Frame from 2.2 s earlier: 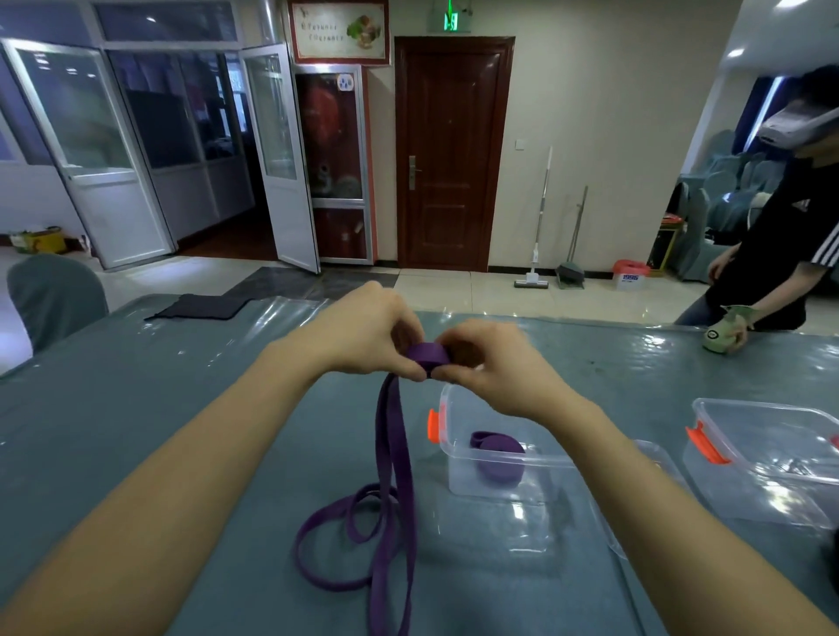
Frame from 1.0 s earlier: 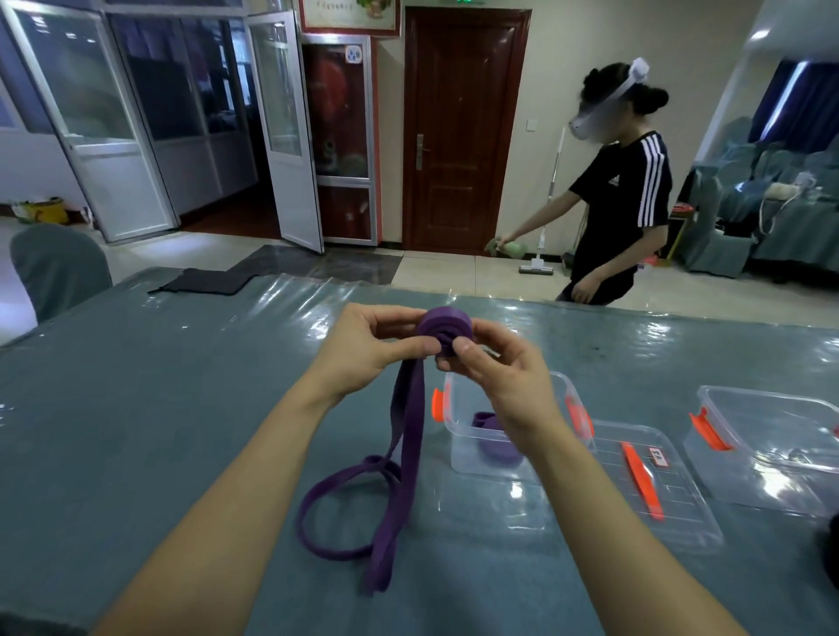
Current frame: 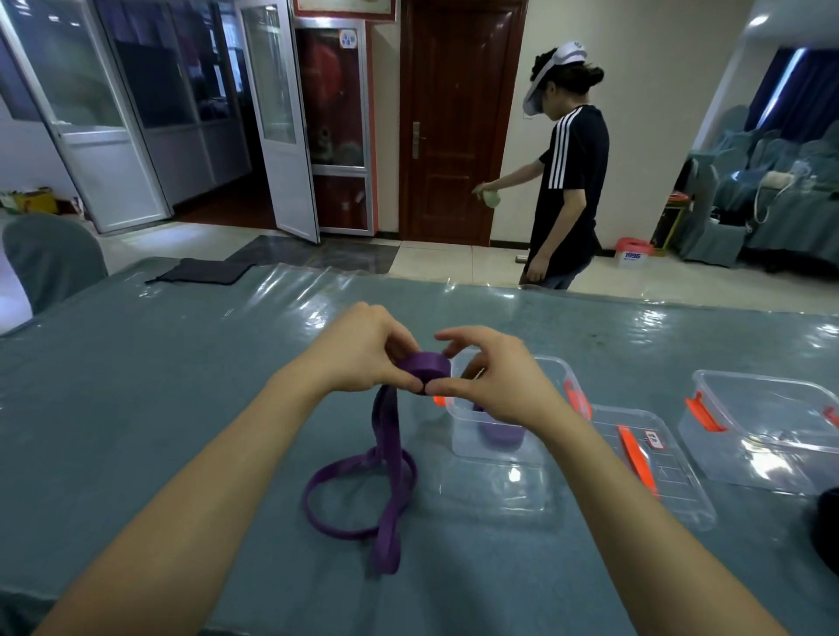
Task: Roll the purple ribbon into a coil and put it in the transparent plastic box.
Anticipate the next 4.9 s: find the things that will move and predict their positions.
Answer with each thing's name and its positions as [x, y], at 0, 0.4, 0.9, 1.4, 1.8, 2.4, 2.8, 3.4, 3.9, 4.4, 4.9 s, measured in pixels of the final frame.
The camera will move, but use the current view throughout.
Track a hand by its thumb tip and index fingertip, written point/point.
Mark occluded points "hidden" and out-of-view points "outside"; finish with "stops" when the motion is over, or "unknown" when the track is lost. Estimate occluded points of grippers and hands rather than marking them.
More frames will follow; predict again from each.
purple ribbon: [423, 368] [449, 324] [432, 380] [449, 350] [434, 379] [451, 366] [460, 334] [467, 324] [444, 359] [458, 359] [465, 339]
left hand: [425, 388]/[426, 362] [429, 346]/[433, 319] [434, 393]/[427, 372] [435, 367]/[438, 335] [442, 392]/[439, 371] [433, 378]/[438, 355] [435, 372]/[439, 346] [447, 344]/[450, 316] [427, 373]/[435, 349] [434, 361]/[443, 339] [447, 349]/[451, 319]
right hand: [427, 387]/[434, 346] [463, 334]/[463, 321] [439, 395]/[443, 373] [452, 367]/[462, 351] [446, 400]/[448, 373] [455, 385]/[460, 357] [465, 353]/[470, 339] [471, 344]/[464, 332] [450, 379]/[458, 363] [456, 373]/[462, 354] [468, 351]/[468, 333]

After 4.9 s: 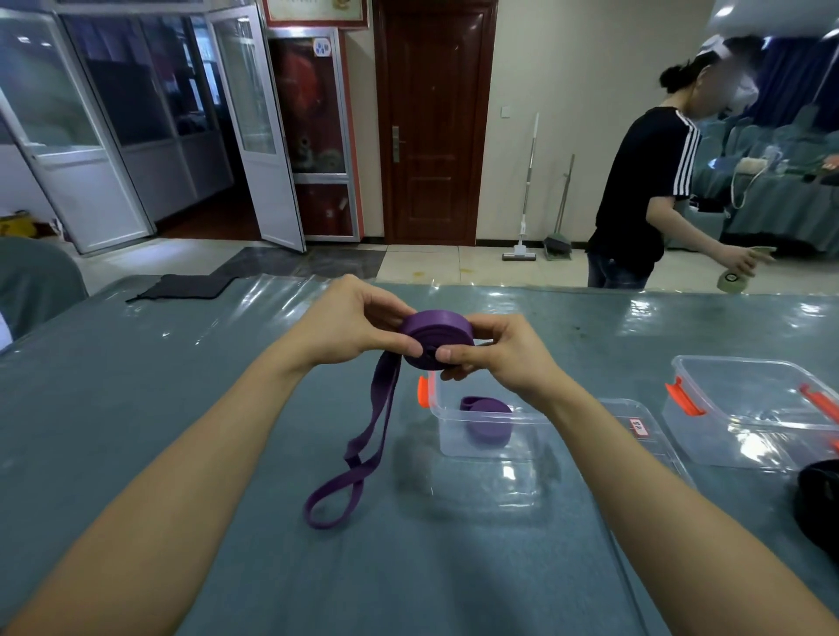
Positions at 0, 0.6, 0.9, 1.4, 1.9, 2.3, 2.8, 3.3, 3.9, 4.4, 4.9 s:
purple ribbon: [435, 340] [427, 323] [433, 263] [423, 267] [405, 305] [409, 314] [397, 323] [397, 337] [407, 320] [400, 355] [416, 303]
left hand: [417, 351]/[421, 321] [401, 349]/[413, 306] [398, 323]/[397, 277] [380, 287]/[374, 257] [402, 285]/[402, 272] [388, 312]/[395, 291] [378, 319]/[383, 299] [382, 327]/[388, 308] [387, 333]/[390, 312] [392, 363]/[392, 341] [389, 321]/[388, 290]
right hand: [439, 352]/[439, 334] [434, 333]/[435, 310] [438, 269]/[440, 254] [427, 276]/[429, 260] [408, 313]/[407, 294] [411, 321]/[413, 305] [417, 326]/[418, 314] [397, 340]/[405, 322] [418, 316]/[419, 308] [402, 354]/[408, 333] [440, 295]/[435, 292]

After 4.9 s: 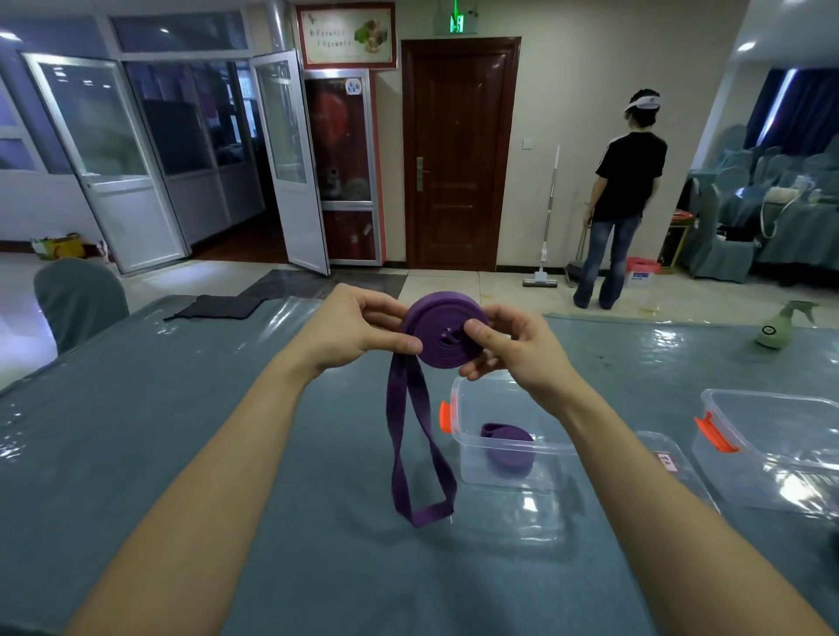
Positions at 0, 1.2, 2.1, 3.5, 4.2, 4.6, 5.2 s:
purple ribbon: [444, 330] [476, 325] [499, 352] [433, 399] [463, 389] [462, 402] [458, 411]
left hand: [418, 347]/[418, 317] [373, 518]/[398, 483] [335, 488]/[322, 480] [412, 405]/[417, 382] [445, 407]/[446, 383] [445, 405]/[445, 386] [435, 423]/[440, 396]
right hand: [468, 323]/[462, 320] [450, 350]/[489, 291] [478, 377]/[516, 325] [428, 432]/[449, 337] [462, 391]/[467, 378] [465, 422]/[466, 396] [467, 421]/[469, 404]

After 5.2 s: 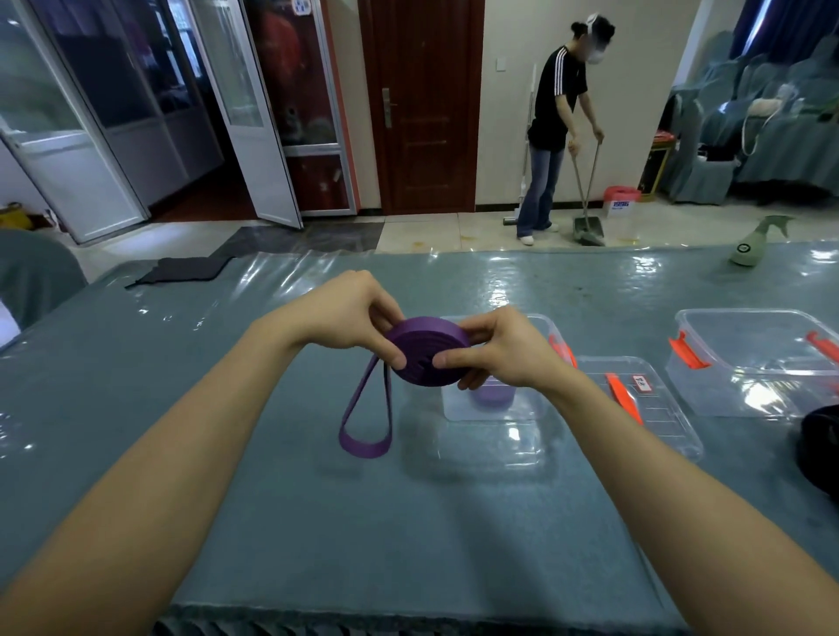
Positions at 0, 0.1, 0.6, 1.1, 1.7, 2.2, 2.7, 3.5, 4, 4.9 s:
purple ribbon: [429, 351] [432, 344] [432, 369] [457, 330] [487, 305] [498, 313] [504, 336] [486, 367] [486, 370] [495, 373]
left hand: [405, 366]/[410, 338] [401, 359]/[406, 332] [408, 376]/[409, 357] [429, 322]/[436, 304] [454, 288]/[446, 295] [467, 308]/[472, 300] [488, 339]/[480, 333] [466, 363]/[470, 369] [467, 367]/[464, 375] [485, 374]/[465, 373]
right hand: [439, 361]/[441, 344] [445, 352]/[446, 339] [447, 375]/[453, 332] [472, 337]/[473, 318] [497, 321]/[489, 321] [489, 357]/[515, 306] [496, 368]/[520, 340] [484, 395]/[505, 365] [486, 402]/[506, 370] [569, 329]/[564, 329]

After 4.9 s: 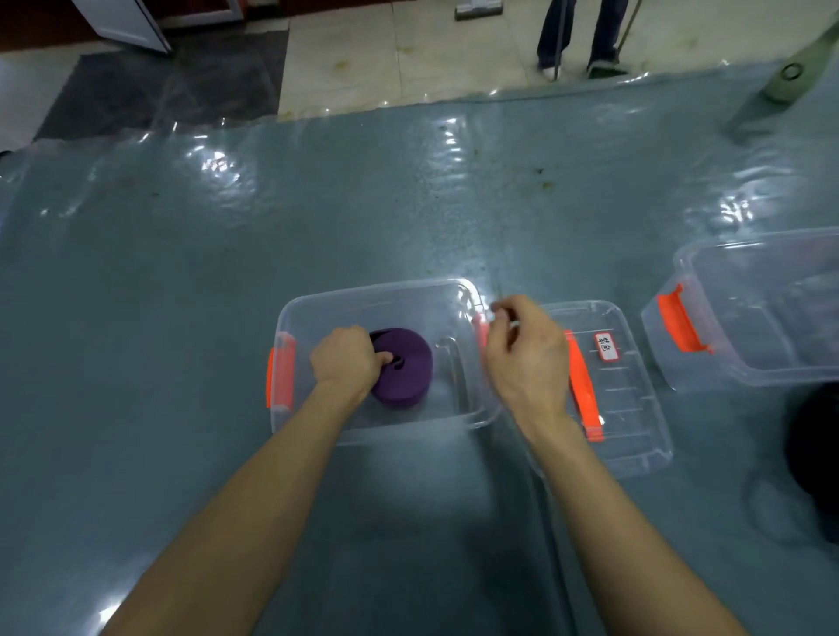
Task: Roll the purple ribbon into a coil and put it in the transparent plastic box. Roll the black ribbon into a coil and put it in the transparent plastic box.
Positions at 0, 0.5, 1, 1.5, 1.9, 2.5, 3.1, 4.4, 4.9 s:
transparent plastic box with orange latches: [381, 361] [381, 361] [381, 361] [381, 361] [390, 373] [390, 376] [387, 394] [397, 392] [397, 392]
transparent lid with orange handle: [593, 387] [588, 400] [622, 461] [379, 330] [387, 347] [388, 349] [376, 338] stops
thin black ribbon: [815, 452] [815, 452] [815, 452] hidden hidden hidden hidden outside outside
wide black ribbon: [815, 443] [815, 443] [815, 443] hidden hidden hidden hidden outside outside
left hand: [391, 355]/[360, 359] [404, 372]/[383, 401] [558, 360]/[543, 331] [279, 345]/[285, 345] [296, 366]/[285, 362] [289, 376]/[283, 368] [414, 496]/[394, 447] outside outside
right hand: [503, 315]/[496, 310] [570, 393]/[593, 413] [628, 512]/[659, 502] [486, 325]/[487, 335] [477, 349]/[502, 325] [484, 355]/[487, 320] [523, 479]/[530, 461] outside outside

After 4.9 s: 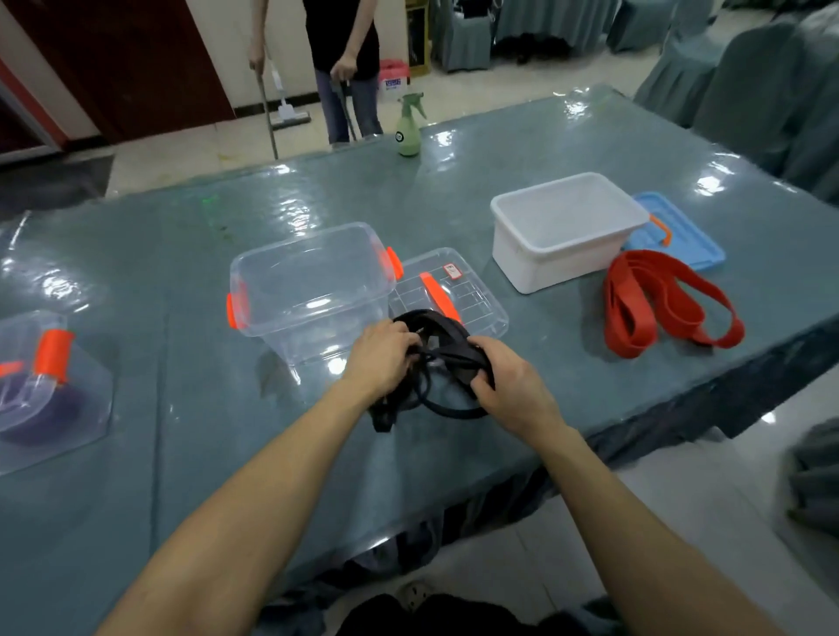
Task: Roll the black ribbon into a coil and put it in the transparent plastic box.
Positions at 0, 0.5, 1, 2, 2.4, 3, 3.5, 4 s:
thin black ribbon: [435, 371] [424, 343] [282, 221] outside outside outside [15, 473] [2, 476]
left hand: [415, 352]/[422, 340] [418, 337]/[416, 278] [278, 240]/[244, 246] outside outside outside [48, 532]/[34, 558] [65, 534]/[53, 526]
right hand: [482, 376]/[472, 343] [433, 279]/[432, 264] [348, 230]/[364, 231] outside [56, 442]/[71, 400] [180, 417]/[194, 397] [214, 470]/[228, 425] [173, 464]/[186, 442]

